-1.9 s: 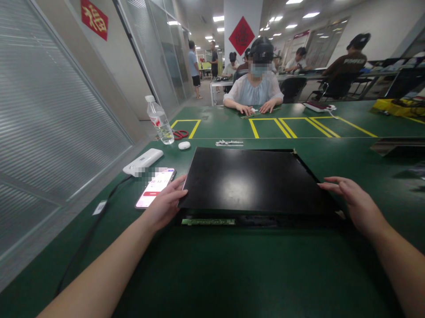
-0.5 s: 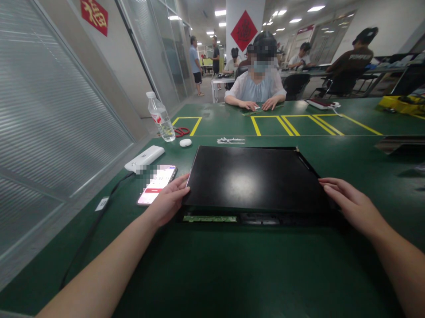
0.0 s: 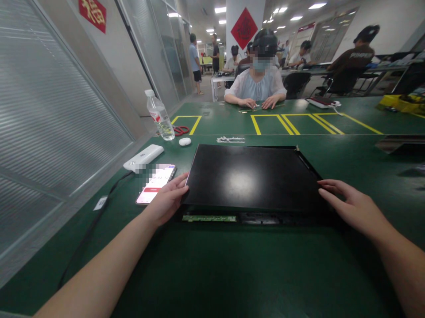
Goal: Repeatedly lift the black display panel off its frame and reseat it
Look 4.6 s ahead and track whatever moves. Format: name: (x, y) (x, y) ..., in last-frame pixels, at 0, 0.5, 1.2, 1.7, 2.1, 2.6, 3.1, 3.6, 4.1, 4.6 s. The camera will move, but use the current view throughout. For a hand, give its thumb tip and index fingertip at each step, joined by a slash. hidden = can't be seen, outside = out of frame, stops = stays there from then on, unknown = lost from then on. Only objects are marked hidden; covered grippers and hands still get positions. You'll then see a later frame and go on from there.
left hand: (193, 189)/(193, 173) (192, 189)/(193, 172) (195, 184)/(195, 171) (195, 194)/(194, 180) (195, 194)/(194, 182) (196, 194)/(194, 183) (196, 194)/(196, 183) (196, 196)/(195, 184) (201, 201)/(195, 181) (202, 208)/(196, 182)
right hand: (318, 190)/(318, 186) (318, 192)/(318, 187) (318, 193)/(318, 187) (323, 192)/(321, 187) (327, 191)/(323, 186) (324, 190)/(323, 189) (323, 191)/(324, 192) stops

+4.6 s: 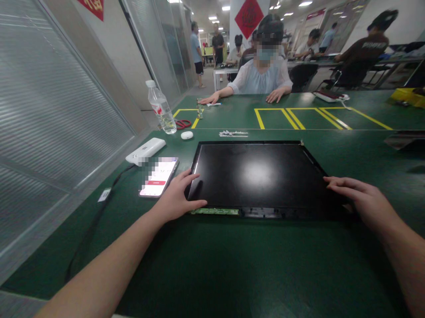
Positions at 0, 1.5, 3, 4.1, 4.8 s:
left hand: (205, 201)/(198, 175) (198, 202)/(203, 186) (189, 176)/(188, 167) (186, 186)/(198, 171) (197, 181)/(197, 171)
right hand: (329, 187)/(329, 188) (318, 190)/(312, 184) (334, 184)/(328, 188) (329, 186)/(325, 186) (330, 187)/(327, 183)

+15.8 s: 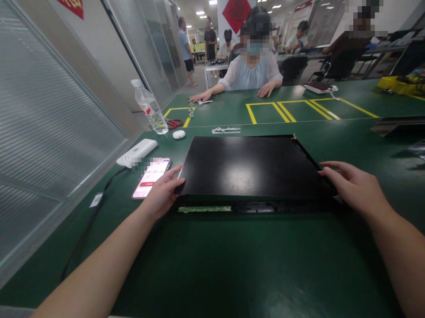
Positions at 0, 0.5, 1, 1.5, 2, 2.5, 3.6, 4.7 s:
left hand: (186, 181)/(187, 165) (186, 182)/(188, 166) (187, 182)/(188, 167) (187, 182)/(187, 169) (188, 183)/(187, 169) (188, 183)/(187, 169) (188, 183)/(187, 168) (190, 186)/(188, 175)

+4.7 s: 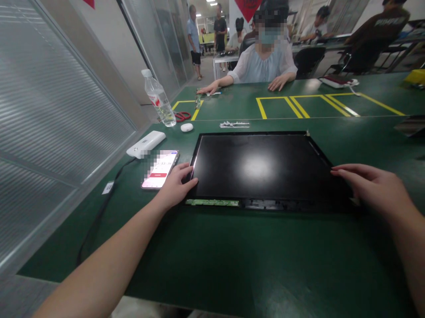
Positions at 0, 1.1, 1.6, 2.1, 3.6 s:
left hand: (197, 179)/(195, 168) (200, 192)/(199, 175) (199, 194)/(204, 184) (199, 194)/(205, 187) (187, 170)/(192, 163)

